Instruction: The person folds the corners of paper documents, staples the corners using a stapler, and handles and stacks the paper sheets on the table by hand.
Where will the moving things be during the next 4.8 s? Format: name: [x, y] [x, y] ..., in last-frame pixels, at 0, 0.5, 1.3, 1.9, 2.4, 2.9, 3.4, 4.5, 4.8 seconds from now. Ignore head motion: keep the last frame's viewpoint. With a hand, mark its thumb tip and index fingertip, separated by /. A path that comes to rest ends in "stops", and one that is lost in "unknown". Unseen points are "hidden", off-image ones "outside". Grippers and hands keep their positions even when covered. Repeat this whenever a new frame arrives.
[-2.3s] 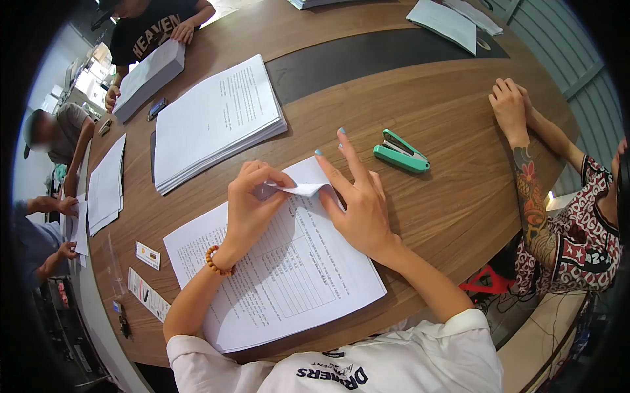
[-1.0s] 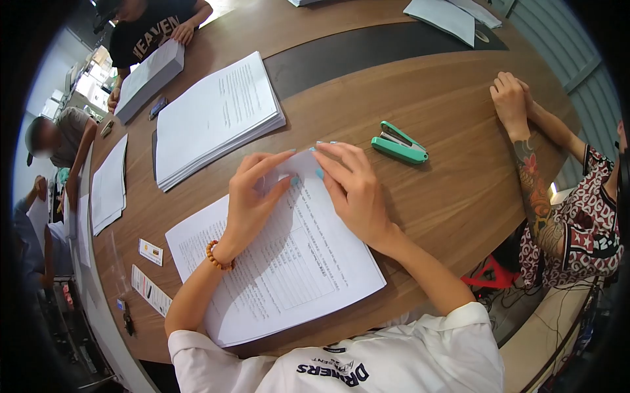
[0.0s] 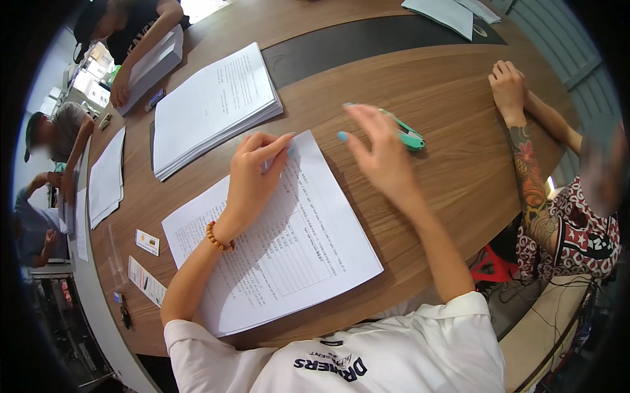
green stapler: [408, 135] [349, 127] [320, 141] [320, 139] [321, 136] [395, 105] [400, 104] [385, 110] [370, 121]
printed paper document: [278, 241] [278, 238] hidden hidden [275, 241] [271, 238] [112, 71] [209, 101] [211, 106]
right hand: [346, 137]/[345, 110] [361, 145]/[349, 118] [324, 158]/[332, 139] [322, 155]/[331, 136] [322, 149]/[330, 134] [390, 106]/[382, 107] [398, 100]/[388, 102] [377, 116]/[380, 103] [362, 127]/[377, 100]

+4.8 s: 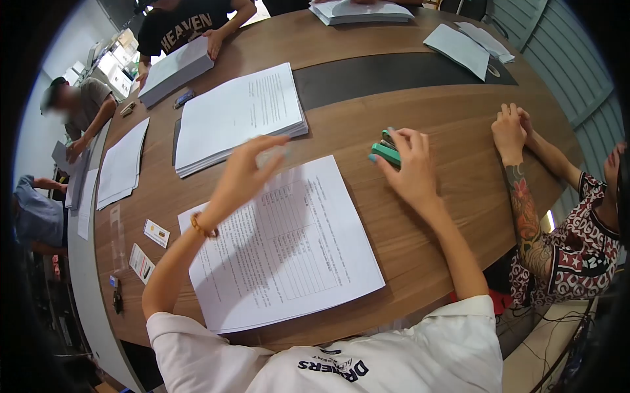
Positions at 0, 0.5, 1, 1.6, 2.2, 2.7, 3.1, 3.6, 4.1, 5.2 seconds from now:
left hand: [280, 158]/[285, 143] [305, 183]/[308, 160] [303, 184]/[309, 159] [307, 184]/[311, 158] [309, 187]/[312, 162] [308, 182]/[311, 160] [308, 184]/[309, 160] [307, 188]/[310, 160] [307, 188]/[309, 161] [303, 191]/[301, 182]
right hand: [379, 155]/[396, 132] [345, 178]/[340, 159] [341, 176]/[336, 158] [339, 184]/[336, 162] [339, 183]/[336, 161] [338, 181]/[336, 160] [338, 181]/[336, 158] [332, 191]/[334, 160] [333, 192]/[327, 165] [334, 195]/[327, 164]

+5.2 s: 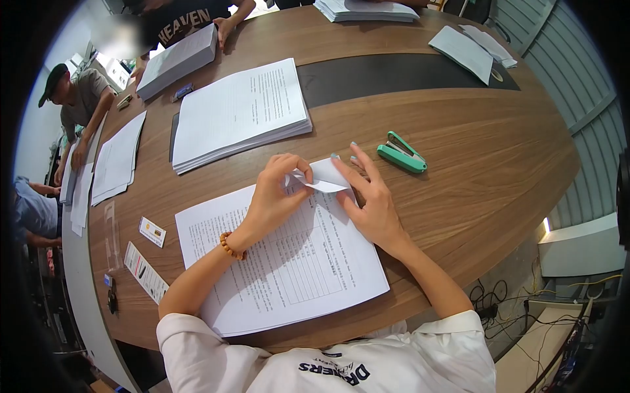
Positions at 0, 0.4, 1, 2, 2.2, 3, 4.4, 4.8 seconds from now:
green stapler: [402, 155] [402, 155] [402, 155] [402, 155] [402, 155] [402, 155] [394, 151] [401, 132]
left hand: [308, 192]/[306, 183] [308, 194]/[309, 185] [309, 192]/[310, 178] [308, 192]/[311, 184] [308, 193]/[311, 183] [309, 192]/[312, 183] [308, 177]/[319, 156] [313, 177]/[320, 160]
right hand: [339, 197]/[333, 165] [340, 197]/[337, 164] [340, 196]/[339, 163] [343, 197]/[339, 167] [341, 199]/[335, 168] [341, 197]/[336, 168] [395, 157]/[399, 135] [395, 130]/[391, 125]

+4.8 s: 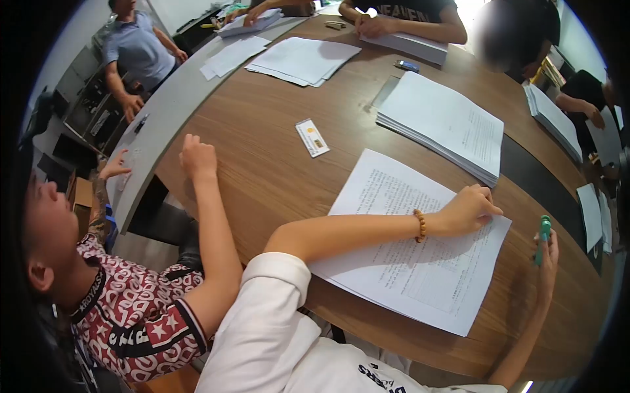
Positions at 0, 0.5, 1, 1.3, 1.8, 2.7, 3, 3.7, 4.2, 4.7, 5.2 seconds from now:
green stapler: [542, 239] [522, 244] [515, 236] [514, 235] [514, 234] [515, 233] [514, 234] [514, 233] [521, 239] [540, 249] [541, 250]
printed paper document: [413, 251] [410, 254] [415, 257] [415, 257] [416, 257] [416, 257] [416, 257] [416, 256] [415, 256] [416, 247] [465, 44]
right hand: [541, 235]/[538, 229] [515, 252]/[519, 237] [506, 246]/[513, 235] [506, 244]/[513, 236] [506, 243]/[512, 234] [506, 242]/[514, 234] [506, 242]/[513, 234] [507, 239]/[513, 236] [514, 246]/[517, 236] [549, 243]/[535, 238] [548, 245]/[535, 240]

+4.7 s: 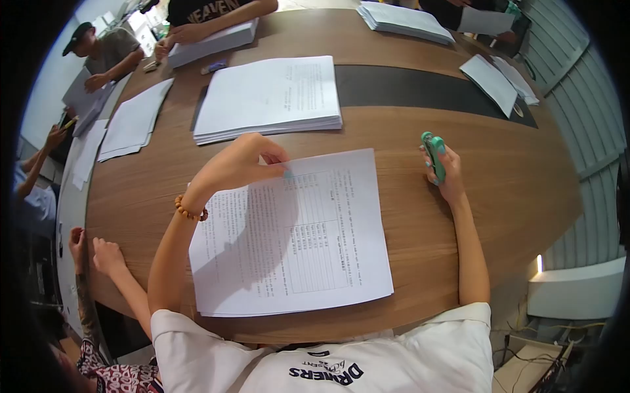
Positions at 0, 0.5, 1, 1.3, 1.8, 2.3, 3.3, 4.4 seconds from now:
green stapler: [434, 155] [435, 156] [431, 156] [412, 154] [406, 159] [414, 164] stops
printed paper document: [290, 236] [235, 16] [269, 88] [269, 93] stops
left hand: [286, 175]/[284, 169] outside [268, 117]/[278, 111] [270, 130]/[269, 124] [301, 159]/[288, 170] unknown
right hand: [440, 144]/[422, 146] [440, 146]/[423, 148] [436, 147]/[422, 149] [399, 158]/[405, 143] [400, 168]/[406, 144] [511, 346]/[600, 215] unknown

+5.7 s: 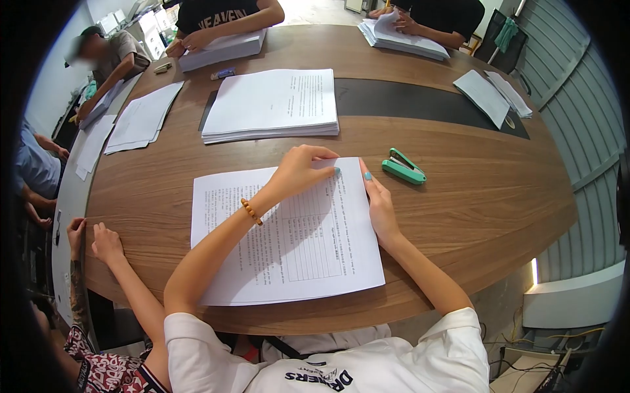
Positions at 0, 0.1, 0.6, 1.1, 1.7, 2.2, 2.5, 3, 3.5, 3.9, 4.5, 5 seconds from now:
left hand: [333, 170]/[333, 159] [333, 172]/[333, 160] [331, 173]/[339, 156] [332, 171]/[341, 155] [333, 171]/[335, 159] [332, 158]/[337, 150] [342, 163]/[347, 157] [338, 165]/[347, 155] [325, 168]/[330, 155] [322, 176]/[331, 151] [329, 172]/[341, 155] [327, 175]/[335, 166]
right hand: [366, 176]/[356, 162] [367, 175]/[359, 160] [368, 174]/[358, 158] [371, 166]/[361, 149] [367, 155]/[351, 158] [389, 143]/[369, 135] [386, 106]/[366, 94] [375, 103]/[357, 91] [378, 139]/[376, 130] [347, 198]/[362, 167] stops

